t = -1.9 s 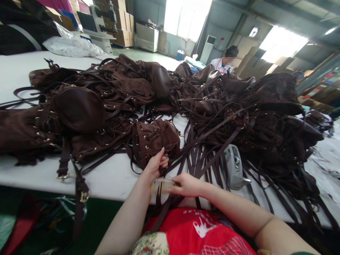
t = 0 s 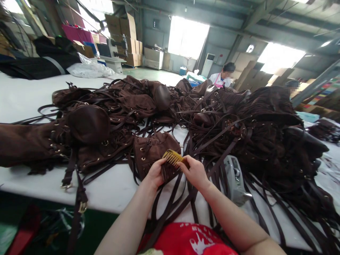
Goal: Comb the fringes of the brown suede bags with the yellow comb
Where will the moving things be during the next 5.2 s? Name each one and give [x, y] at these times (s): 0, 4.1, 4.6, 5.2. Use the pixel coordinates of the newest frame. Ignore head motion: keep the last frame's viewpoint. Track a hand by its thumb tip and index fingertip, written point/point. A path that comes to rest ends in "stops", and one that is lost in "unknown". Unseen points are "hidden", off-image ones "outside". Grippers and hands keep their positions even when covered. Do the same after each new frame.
yellow wide-tooth comb: [178, 161] [205, 163] [208, 165] [199, 170]
brown suede fringed bag: [156, 154] [171, 162] stops
right hand: [178, 165]/[181, 166] [201, 167]/[200, 167] [201, 165]/[199, 167] [190, 167]/[186, 166]

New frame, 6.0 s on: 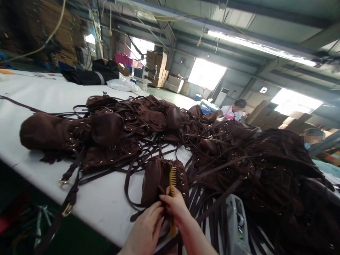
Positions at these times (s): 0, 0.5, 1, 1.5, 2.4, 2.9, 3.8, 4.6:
yellow wide-tooth comb: [173, 195] [177, 208] [195, 195] [182, 186] [168, 217] [185, 187] [168, 200] [163, 192]
brown suede fringed bag: [164, 183] [174, 184] [162, 181] [163, 180] [157, 179] [157, 178] [156, 176] [155, 175]
left hand: [160, 217]/[165, 211] [177, 185]/[182, 194] [175, 187]/[179, 185] [173, 180]/[182, 181] [174, 180]/[171, 191] unknown
right hand: [160, 194]/[169, 193] [159, 206]/[168, 205] [190, 202]/[189, 199] [182, 190]/[184, 194] [170, 225]/[177, 234] [187, 191]/[187, 195] [167, 203]/[171, 206] [168, 192]/[166, 191]

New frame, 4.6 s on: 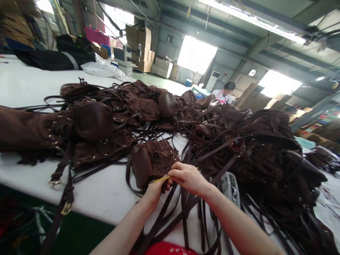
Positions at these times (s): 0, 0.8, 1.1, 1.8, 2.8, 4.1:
yellow wide-tooth comb: [165, 178] [176, 172] [168, 200] [171, 181] [169, 176] [170, 174]
brown suede fringed bag: [154, 164] [157, 166] [165, 165] [164, 162] [162, 161] [159, 164]
left hand: [168, 175]/[170, 183] [160, 185]/[170, 183] [166, 175]/[172, 177] [170, 167]/[174, 172] [166, 163]/[179, 166] [160, 162]/[177, 165]
right hand: [170, 178]/[168, 177] [168, 178]/[176, 175] [165, 197]/[174, 192] [170, 189]/[176, 188] [170, 180]/[176, 181] [170, 179]/[175, 181]

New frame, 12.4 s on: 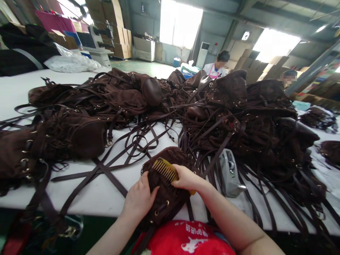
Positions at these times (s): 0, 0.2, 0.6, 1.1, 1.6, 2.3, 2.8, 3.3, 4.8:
yellow wide-tooth comb: [171, 174] [170, 195] [174, 188] [179, 156] [183, 186] [159, 175] [170, 172] [167, 168] [187, 166]
brown suede fringed bag: [168, 184] [166, 186] [168, 185] [167, 175] [166, 187] [165, 170] [165, 159] [156, 166] hidden
left hand: [155, 184]/[148, 172] [148, 184]/[145, 175] [144, 176]/[150, 160] [156, 190]/[160, 192] [155, 193]/[157, 196] unknown
right hand: [174, 185]/[168, 174] [180, 205]/[176, 198] [175, 207]/[172, 196] [184, 166]/[182, 164] [184, 202]/[180, 186] [157, 210]/[153, 196] [160, 200]/[159, 182] [172, 169]/[173, 173] [182, 172]/[183, 177]

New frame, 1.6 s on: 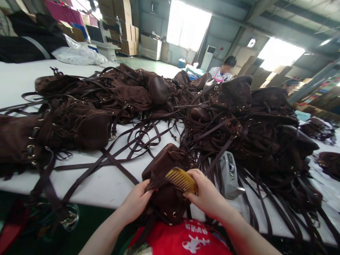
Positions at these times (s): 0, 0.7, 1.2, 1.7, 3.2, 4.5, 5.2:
yellow wide-tooth comb: [185, 182] [163, 169] [173, 168] [169, 165] [190, 163] [186, 154] [196, 164]
brown suede fringed bag: [168, 182] [168, 166] [168, 155] [159, 162] hidden [145, 158] [142, 156]
right hand: [185, 197]/[182, 182] [162, 202]/[156, 189] [164, 194]/[162, 176] [174, 166]/[175, 170] [186, 168]/[186, 174] [178, 158]/[181, 151] [189, 165]/[191, 163]

